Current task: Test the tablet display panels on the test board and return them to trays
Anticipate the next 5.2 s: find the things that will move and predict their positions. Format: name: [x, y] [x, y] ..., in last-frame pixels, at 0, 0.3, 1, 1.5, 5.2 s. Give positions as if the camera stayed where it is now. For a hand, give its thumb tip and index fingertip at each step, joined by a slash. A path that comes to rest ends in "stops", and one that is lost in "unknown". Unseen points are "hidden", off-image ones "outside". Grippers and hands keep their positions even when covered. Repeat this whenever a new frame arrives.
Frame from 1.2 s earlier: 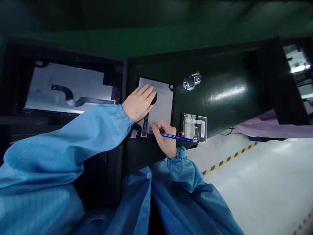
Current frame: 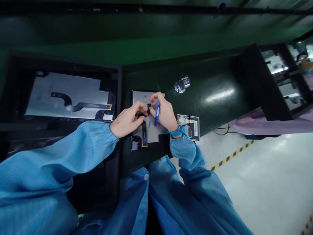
blue pen: [157, 113] [160, 115] [186, 120] [193, 131] [201, 139]
left hand: [143, 118]/[147, 112] [143, 127]/[145, 115] [164, 118]/[163, 112] [173, 126]/[172, 125] unknown
right hand: [152, 109]/[151, 103] [152, 111]/[151, 106] [164, 113]/[175, 112] [188, 119]/[185, 114] [199, 125]/[196, 125]

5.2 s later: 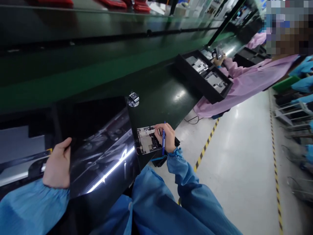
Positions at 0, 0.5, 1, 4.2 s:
blue pen: [163, 140] [160, 141] [145, 145] [145, 107]
tablet display panel with flex cable: hidden hidden [109, 138] [119, 146]
right hand: [158, 129]/[156, 130] [154, 129]/[155, 135] [132, 140]/[140, 116] [134, 98]/[129, 95]

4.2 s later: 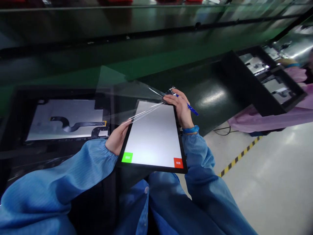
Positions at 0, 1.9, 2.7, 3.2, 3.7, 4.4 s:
blue pen: [187, 105] [191, 140] [173, 143] [183, 131] [172, 104] [191, 140]
tablet display panel with flex cable: [154, 135] hidden hidden hidden [89, 57] [92, 61]
right hand: [179, 94]/[173, 91] [184, 127]/[179, 127] [169, 138]/[170, 136] [177, 123]/[177, 121] [174, 98]/[172, 89] [188, 128]/[186, 128]

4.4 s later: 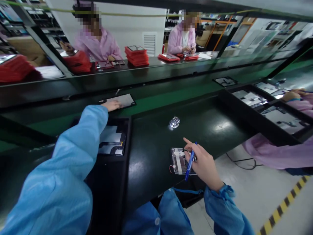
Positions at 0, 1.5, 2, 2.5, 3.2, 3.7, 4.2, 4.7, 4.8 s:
blue pen: [190, 163] [188, 173] [191, 159] [181, 181] [184, 166] [166, 177] [167, 175] [174, 168] [163, 167]
tablet display panel with flex cable: [119, 102] [93, 115] [93, 115] [93, 115] [93, 115] [93, 115] hidden hidden hidden
tablet display panel with flex cable: hidden [151, 156] [149, 155] [146, 155] [152, 149] [152, 149] [151, 147] [151, 156] [152, 157]
left hand: [120, 105]/[123, 102] [143, 163]/[151, 168] unknown
right hand: [187, 152]/[185, 152] [180, 168]/[183, 153] [178, 151]/[175, 139] [168, 161]/[173, 147] [179, 156]/[183, 144] [148, 161]/[153, 166] [151, 163]/[157, 171] [161, 152]/[159, 150] [154, 158]/[152, 152]

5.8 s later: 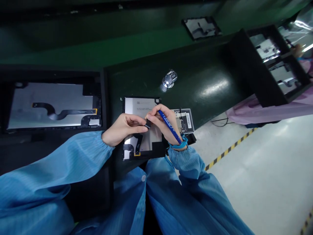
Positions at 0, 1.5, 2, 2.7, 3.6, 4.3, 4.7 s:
blue pen: [169, 127] [180, 136] [179, 139] [181, 134] [187, 128] stops
tablet display panel with flex cable: [143, 128] [143, 127] [142, 126] [140, 125] stops
test circuit board: [182, 121] [178, 128] [176, 130] [179, 127] stops
left hand: [150, 130]/[146, 124] [161, 127]/[161, 125] [159, 127]/[160, 126] [155, 118]/[153, 116] [163, 127]/[163, 126] stops
right hand: [147, 115]/[153, 115] [173, 121]/[167, 117] [172, 123]/[166, 119] [173, 119]/[170, 115] [178, 115]/[176, 112] stops

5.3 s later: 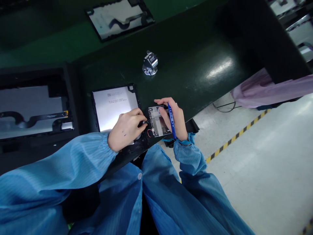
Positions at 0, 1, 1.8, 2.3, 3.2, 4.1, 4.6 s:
blue pen: [172, 121] [168, 123] [154, 138] [169, 126] [171, 128] [179, 121] [159, 135]
tablet display panel with flex cable: [118, 119] [118, 120] [117, 122] [104, 111] [103, 106] [105, 109] [110, 111]
test circuit board: [163, 120] [164, 120] [164, 120] [164, 120] [152, 121] [155, 120] [156, 116]
left hand: [145, 122]/[147, 122] [146, 122]/[147, 122] [92, 134]/[92, 121] [75, 114]/[92, 95] [63, 96]/[85, 96] [66, 97]/[96, 100] [73, 106]/[95, 98]
right hand: [161, 108]/[158, 105] [153, 118]/[154, 106] [146, 153]/[139, 114] [146, 138]/[142, 92] [159, 108]/[156, 108] [165, 106]/[163, 99] [145, 119]/[142, 103]

